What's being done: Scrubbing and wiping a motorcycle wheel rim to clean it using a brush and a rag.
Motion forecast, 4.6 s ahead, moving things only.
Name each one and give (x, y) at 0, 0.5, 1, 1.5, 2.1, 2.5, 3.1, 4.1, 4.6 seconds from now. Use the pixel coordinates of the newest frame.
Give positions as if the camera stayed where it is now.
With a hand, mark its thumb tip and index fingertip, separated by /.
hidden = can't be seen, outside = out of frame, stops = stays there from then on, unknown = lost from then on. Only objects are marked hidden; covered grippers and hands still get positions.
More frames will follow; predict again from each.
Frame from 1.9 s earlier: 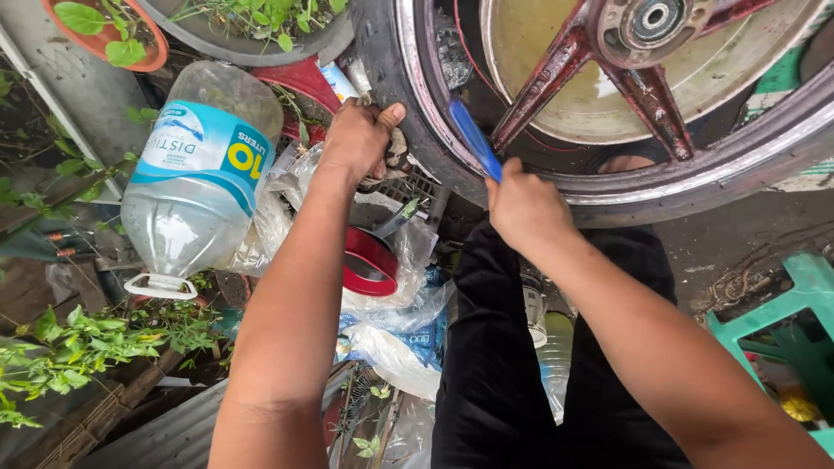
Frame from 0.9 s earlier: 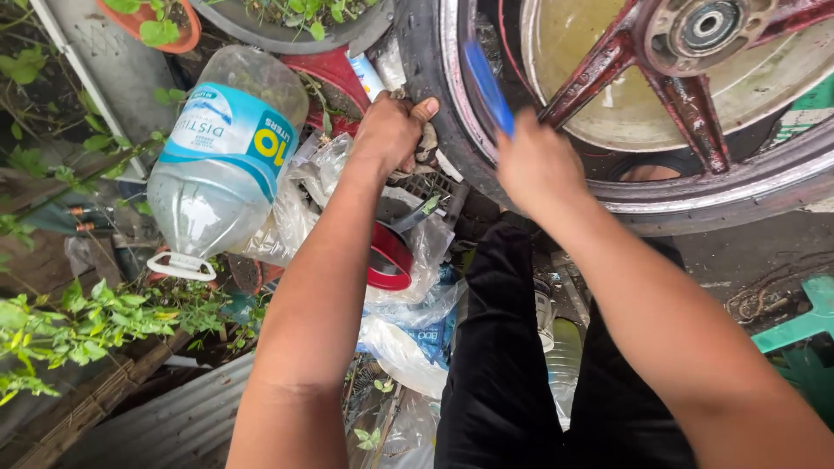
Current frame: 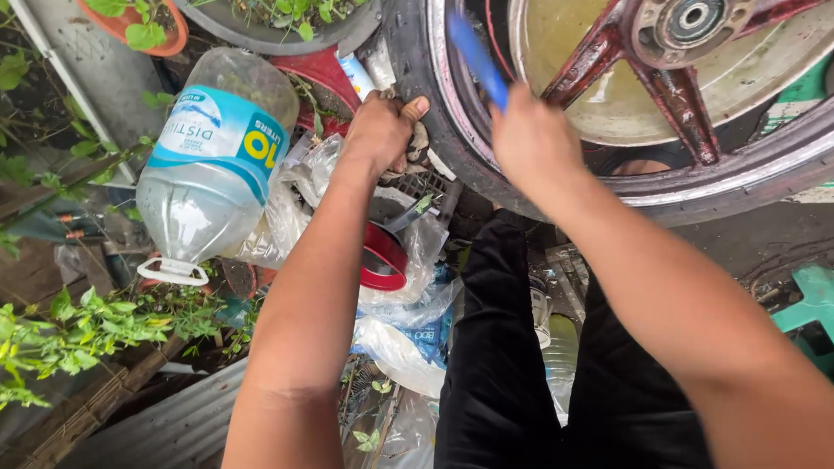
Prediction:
blue scrub brush: (485, 70) (481, 47) (458, 58) (457, 64) (507, 118) (487, 40) (510, 107) (520, 130) (509, 129)
dirty crumpled rag: (414, 138) (413, 142) (411, 149) (410, 146) (506, 218) (534, 236) (379, 82) (395, 66) (391, 70)
motorcycle wheel with red spokes: (693, 17) (691, 15) (679, 23) (674, 21) outside outside outside outside outside
left hand: (421, 104)/(407, 140) (423, 101)/(409, 136) (425, 105)/(411, 139) (421, 106)/(404, 140) (500, 159)/(496, 189) (543, 193)/(538, 216) (415, 65)/(384, 45) (425, 12)/(389, 30) (425, 20)/(392, 26)
right hand: (497, 108)/(519, 110) (483, 93)/(509, 94) (460, 95)/(472, 108) (459, 103)/(464, 123) (519, 152)/(538, 153) (490, 110)/(505, 115) (525, 146)/(537, 156) (526, 156)/(543, 161) (514, 157)/(532, 163)

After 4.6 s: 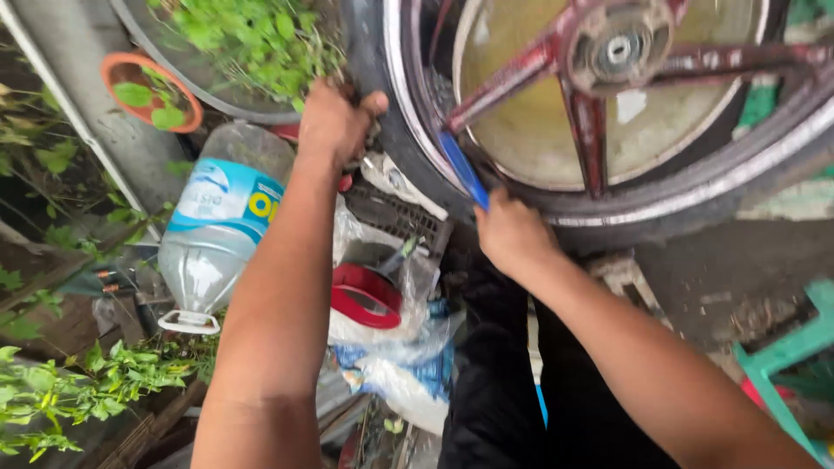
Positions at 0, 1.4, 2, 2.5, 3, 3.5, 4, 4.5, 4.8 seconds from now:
blue scrub brush: (468, 177) (474, 176) (441, 130) (421, 81) (422, 66) (428, 79) (436, 97) (444, 133) (461, 170)
right hand: (474, 202)/(492, 205) (478, 201)/(495, 207) (447, 158)/(458, 175) (425, 111)/(433, 134) (421, 97)/(432, 117) (429, 117)/(438, 133) (442, 143)/(453, 154) (449, 169)/(462, 181) (449, 202)/(463, 208)

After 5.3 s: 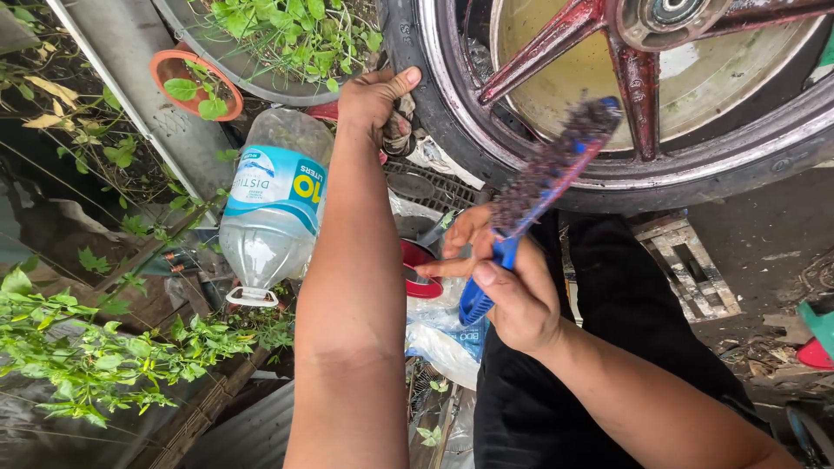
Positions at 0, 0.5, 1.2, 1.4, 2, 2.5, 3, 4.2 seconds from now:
blue scrub brush: (537, 195) (506, 200) (511, 143) (485, 130) (450, 49) (450, 10) (495, 108) (487, 92)
dirty crumpled rag: (397, 126) (396, 129) (395, 123) (397, 120) (398, 116) (404, 116) (472, 188) (478, 198)
motorcycle wheel with red spokes: (672, 4) (668, 9) (666, 4) (664, 6) (659, 3) (664, 4) (688, 16) (682, 11)
left hand: (419, 71)/(394, 73) (417, 74)/(393, 73) (418, 74)/(399, 77) (420, 74)/(404, 84) (427, 73)/(404, 98) (422, 75)/(408, 110) (467, 134)/(466, 176) (475, 149)/(474, 194)
right hand: (479, 266)/(478, 271) (459, 277)/(460, 276) (528, 189)/(526, 162) (501, 175)/(500, 139) (471, 103)/(466, 65) (458, 76)/(461, 32) (514, 150)/(510, 113) (507, 146)/(504, 107)

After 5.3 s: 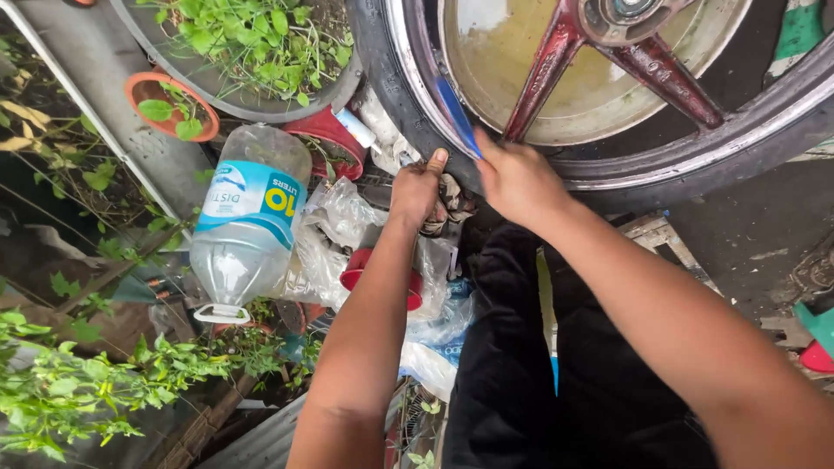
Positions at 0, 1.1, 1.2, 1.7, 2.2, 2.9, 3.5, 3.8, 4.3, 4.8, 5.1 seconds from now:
blue scrub brush: (461, 124) (426, 24) (437, 81) (463, 118) (478, 133) (427, 40) (410, 51) (462, 154) (442, 135) (426, 96) (411, 61)
dirty crumpled rag: (448, 199) (447, 203) (445, 202) (444, 202) (421, 190) outside (345, 87) (344, 93) (340, 91) (345, 84) (344, 84)
motorcycle wheel with red spokes: (631, 3) (631, 5) outside outside outside outside (601, 25) (598, 22) (596, 17) (605, 13) (605, 9)
left hand: (442, 150)/(444, 187) (445, 153)/(442, 183) (444, 149)/(445, 187) (443, 149)/(445, 190) (431, 146)/(426, 165) outside (356, 18)/(313, 27) (353, 20)/(329, 38) (354, 21)/(327, 42) (360, 19)/(342, 68) (359, 17)/(344, 58)
right hand: (479, 160)/(466, 128) (433, 67)/(433, 27) (457, 127)/(452, 90) (487, 158)/(479, 118) (501, 170)/(494, 133) (445, 96)/(446, 50) (423, 116)/(429, 70) (478, 190)/(474, 154) (457, 174)/(456, 136) (434, 147)/(441, 104) (418, 123)/(430, 77)

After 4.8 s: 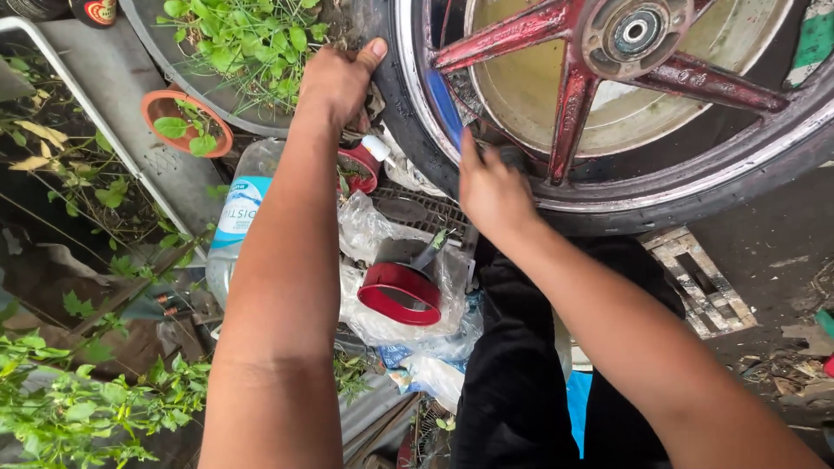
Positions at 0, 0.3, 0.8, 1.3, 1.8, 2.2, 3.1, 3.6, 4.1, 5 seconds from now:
blue scrub brush: (450, 115) (435, 80) (436, 91) (437, 109) (444, 131) (427, 79) (418, 54) (425, 82) (446, 128) (416, 46)
dirty crumpled rag: (369, 104) (367, 104) (367, 107) (365, 108) (366, 110) (365, 113) (397, 181) stops
motorcycle wheel with red spokes: (635, 31) (634, 27) (634, 32) (630, 33) (630, 37) (627, 42) (610, 28) (621, 23) stops
left hand: (386, 40)/(365, 88) (385, 39)/(367, 78) (384, 40)/(355, 77) (385, 42)/(364, 81) (385, 46)/(364, 80) (385, 45)/(361, 68) (404, 123)/(402, 153) (412, 124)/(411, 158) (402, 122)/(398, 161) (406, 122)/(397, 151)
right hand: (457, 165)/(464, 122) (442, 141)/(454, 96) (444, 140)/(455, 97) (445, 156)/(452, 114) (454, 171)/(453, 135) (435, 130)/(441, 89) (435, 122)/(432, 82) (446, 140)/(441, 106) (470, 171)/(462, 135) (434, 114)/(433, 74)

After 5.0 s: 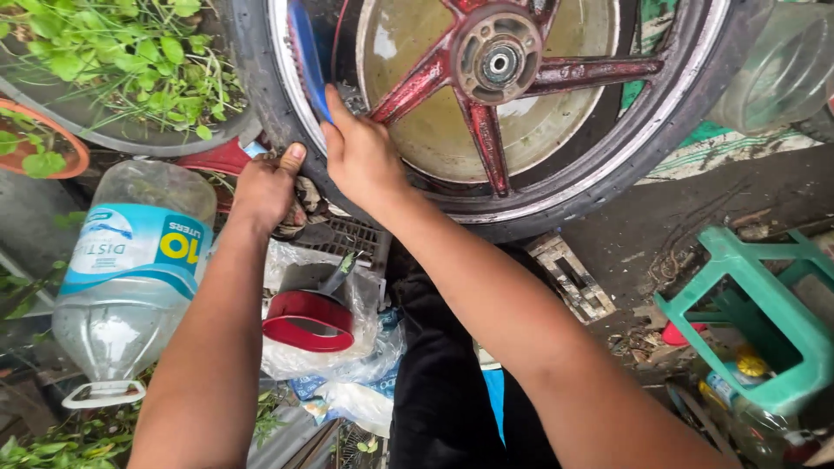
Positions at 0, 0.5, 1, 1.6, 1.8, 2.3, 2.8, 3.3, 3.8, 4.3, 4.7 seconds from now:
blue scrub brush: (313, 72) (326, 73) (328, 86) (358, 160) (319, 65) (330, 66) (333, 112) (312, 28) (316, 76) (315, 32) (360, 150)
dirty crumpled rag: (304, 202) (306, 201) (308, 204) (302, 204) (305, 207) (306, 201) (296, 199) (243, 108) (248, 113) (286, 179) (341, 223)
motorcycle wheel with red spokes: (499, 63) (508, 61) (501, 67) (493, 67) (496, 73) (498, 63) (499, 61) (497, 65) (495, 70) (493, 64) (480, 39)
left hand: (307, 146)/(299, 174) (309, 142)/(304, 176) (310, 147)/(308, 179) (310, 147)/(308, 182) (309, 146)/(309, 179) (307, 145)/(304, 181) (313, 145)/(302, 174) (259, 41)/(231, 60) (255, 52)/(240, 80) (287, 120)/(271, 142) (332, 172)/(333, 200)
right hand: (336, 140)/(333, 100) (341, 140)/(341, 102) (346, 154)/(346, 115) (374, 201)/(368, 164) (336, 130)/(335, 89) (347, 139)/(350, 95) (350, 167)/(353, 125) (310, 108)/(328, 57) (312, 134)/(325, 90) (326, 104)/(327, 57) (390, 186)/(377, 152)

